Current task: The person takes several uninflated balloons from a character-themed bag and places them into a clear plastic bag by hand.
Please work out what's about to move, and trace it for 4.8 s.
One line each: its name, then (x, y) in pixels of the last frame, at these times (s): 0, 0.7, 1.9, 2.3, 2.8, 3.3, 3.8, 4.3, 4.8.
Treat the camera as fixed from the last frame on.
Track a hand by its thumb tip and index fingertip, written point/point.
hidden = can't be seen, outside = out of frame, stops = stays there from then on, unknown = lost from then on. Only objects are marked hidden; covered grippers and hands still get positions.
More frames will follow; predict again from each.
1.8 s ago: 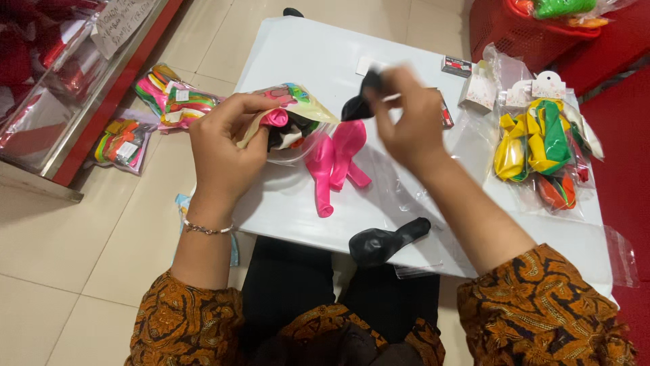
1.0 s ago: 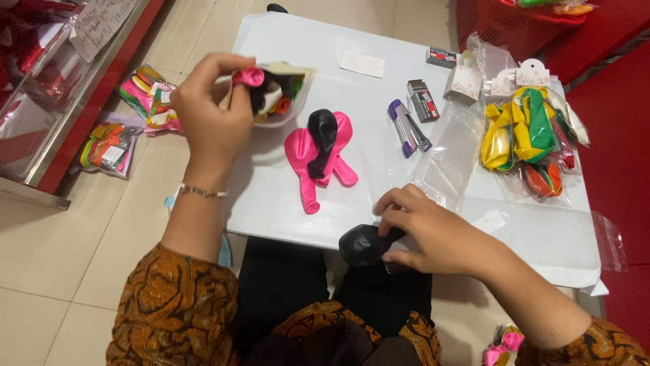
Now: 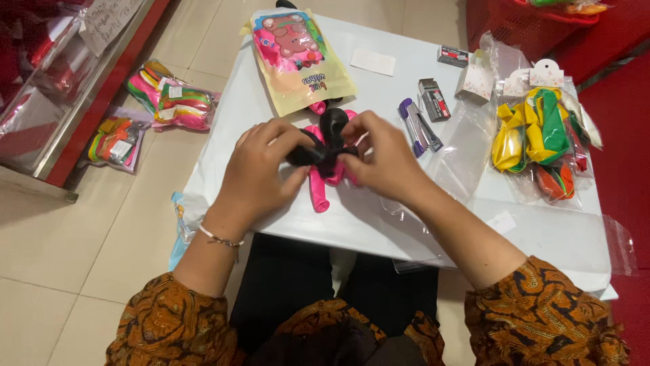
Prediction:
black balloon: (334, 126) (334, 124) (280, 175) (287, 178) (295, 165) (288, 190) (287, 180) (307, 184) (264, 132)
black balloon: (308, 155) (279, 154) (269, 174) hidden hidden hidden hidden hidden hidden
pink balloon: (318, 185) (318, 185) (318, 185) (310, 154) (343, 241) (306, 190) (306, 180) (313, 159) (295, 185)
pink balloon: (350, 119) (350, 119) (350, 119) (350, 119) (350, 119) (350, 119) (335, 135) (341, 219) (311, 186)
left hand: (303, 171)/(311, 148) (263, 102)/(301, 101) (282, 136)/(298, 119) (277, 124)/(290, 120) (289, 113)/(317, 115) (281, 114)/(310, 143) (291, 121)/(321, 129) (307, 113)/(332, 130) (276, 108)/(303, 141)
right hand: (341, 160)/(347, 131) (332, 174)/(327, 172) (323, 178)/(313, 169) (322, 205)/(320, 201) (353, 188)/(348, 189) (333, 123)/(321, 104) (337, 164)/(332, 158) (315, 165)/(318, 162) (345, 155)/(349, 129)

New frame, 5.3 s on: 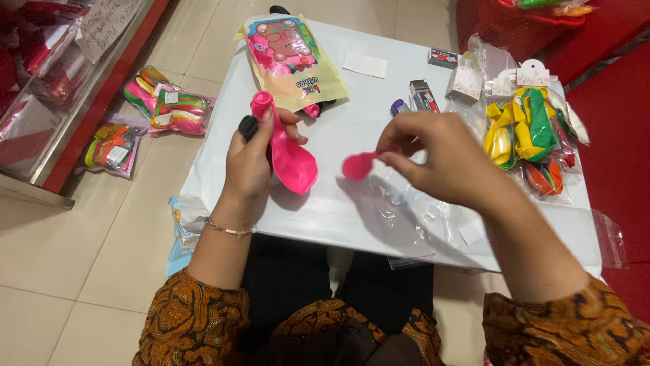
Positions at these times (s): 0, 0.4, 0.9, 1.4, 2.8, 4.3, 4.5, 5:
black balloon: (249, 127) (294, 137) (318, 145) (321, 225) (419, 182) (406, 259) (401, 270) (404, 276)
pink balloon: (286, 158) (320, 155) hidden hidden hidden hidden hidden hidden
pink balloon: (294, 163) (323, 162) hidden hidden hidden hidden hidden hidden
pink balloon: (361, 165) (379, 216) (348, 165) (344, 219) (434, 196) (398, 268) (397, 279) (399, 288)
clear plastic bag: (408, 219) (408, 219) (408, 219) (408, 219) (408, 219) (386, 197) (382, 191) (374, 198)
left hand: (268, 113)/(297, 119) (315, 119)/(333, 120) (338, 132)/(349, 152) (334, 164)/(388, 153) (391, 194)/(394, 203) (391, 247)/(390, 233) (387, 243)/(389, 233) (367, 234)/(374, 221)
right hand: (385, 161)/(381, 154) (385, 157)/(374, 163) (340, 136)/(352, 126) (352, 196)/(327, 157) (452, 209)/(463, 174) (416, 269)/(406, 245) (411, 278)/(402, 245) (413, 284)/(404, 246)

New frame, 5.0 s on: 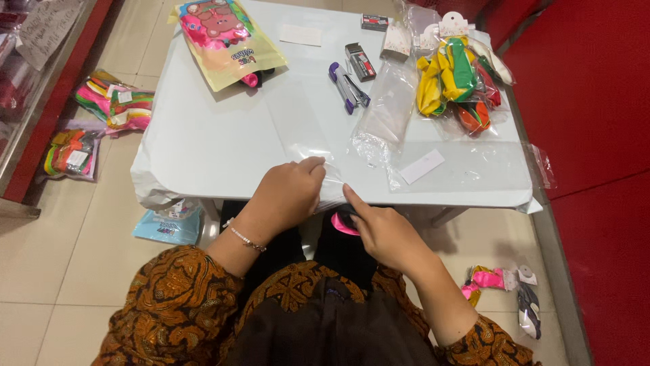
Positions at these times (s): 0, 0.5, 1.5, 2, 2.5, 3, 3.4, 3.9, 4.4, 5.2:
black balloon: (348, 216) (336, 179) (332, 175) (357, 169) (340, 162) (335, 158) (334, 156) (348, 157) (358, 157) (360, 152)
pink balloon: (342, 225) (325, 179) (326, 164) (332, 161) (343, 147) (343, 145) (340, 144) (347, 140) (347, 130) (354, 128)
clear plastic bag: (310, 147) (304, 141) (299, 130) (287, 138) (315, 139) (303, 128) (304, 131) (282, 133) (316, 100) (328, 115)
left hand: (314, 186)/(320, 174) (318, 181)/(315, 180) (321, 167)/(319, 168) (296, 158)/(314, 148) (327, 127)/(353, 128) (323, 130)/(353, 126) (319, 128)/(347, 122) (305, 130)/(352, 131) (331, 111)/(350, 103) (388, 144)/(391, 153)
right hand: (356, 220)/(347, 191) (341, 183)/(346, 174) (335, 172)/(330, 168) (351, 166)/(347, 158) (349, 165)/(343, 155) (344, 157)/(338, 150) (341, 158)/(333, 150) (358, 156)/(349, 145) (351, 151)/(350, 142) (356, 141)/(351, 130)

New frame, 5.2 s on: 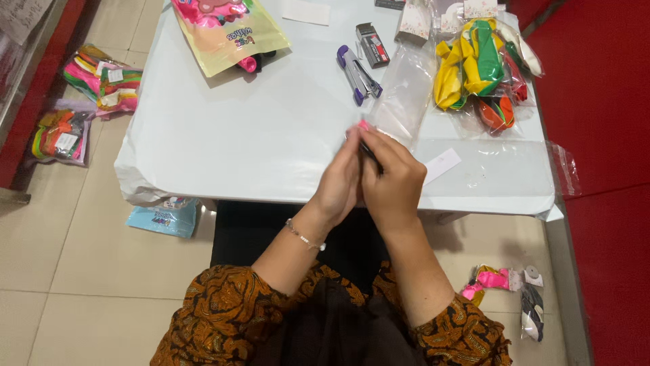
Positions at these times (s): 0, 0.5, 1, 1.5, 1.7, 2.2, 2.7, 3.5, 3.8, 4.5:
black balloon: (370, 155) (372, 161) (375, 168) (377, 174) (375, 168) (349, 149) (350, 155) (343, 158) (345, 157) (346, 133)
pink balloon: (364, 126) (355, 150) (349, 152) (352, 143) (358, 143) (358, 139) (358, 145) (360, 168) (359, 160) (353, 179)
clear plastic bag: (335, 112) (316, 110) (324, 117) (313, 109) (310, 105) (335, 106) (345, 109) (340, 118) (340, 116) (332, 97)
left hand: (403, 148)/(404, 156) (352, 178)/(351, 155) (360, 178)/(354, 164) (354, 166)/(356, 164) (356, 163)/(355, 162) (354, 174)/(344, 153) (335, 161)/(341, 148) (329, 165)/(332, 164) (334, 171)/(321, 168) (331, 133)/(324, 129)
right hand: (366, 141)/(360, 129) (361, 171)/(351, 157) (364, 190)/(352, 162) (366, 164)/(364, 159) (366, 160)/(378, 152) (358, 152)/(372, 143) (358, 165)/(363, 150) (380, 179)/(365, 164) (378, 173)/(373, 164) (367, 138)/(374, 121)

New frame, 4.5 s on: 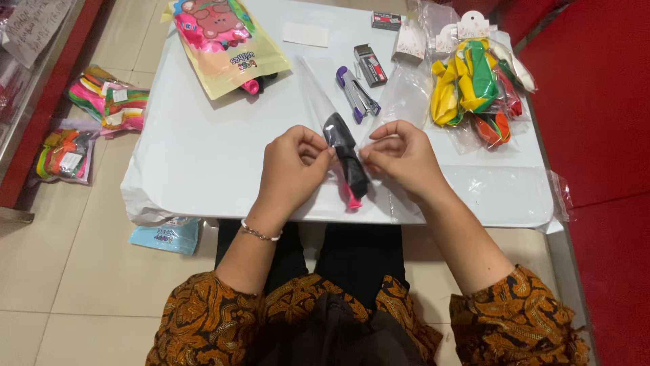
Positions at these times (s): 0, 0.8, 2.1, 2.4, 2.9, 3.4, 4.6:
black balloon: (344, 150) (331, 140) (322, 140) (323, 140) (342, 141) (330, 145) (342, 120)
pink balloon: (352, 195) (345, 178) (335, 169) (334, 159) (351, 122) (343, 140) (346, 147)
clear plastic bag: (330, 117) (323, 114) (315, 115) (316, 111) (340, 93) (332, 114) (329, 123)
left hand: (330, 152)/(323, 147) (320, 153)/(314, 148) (306, 160)/(310, 134) (313, 160)/(312, 122) (336, 151)/(343, 141) (319, 156)/(323, 152) (325, 128)/(307, 118)
right hand: (365, 155)/(372, 139) (356, 158)/(354, 140) (342, 145)/(346, 137) (342, 139)/(343, 135) (361, 135)/(361, 136) (351, 155)/(357, 151) (363, 141)/(361, 102)

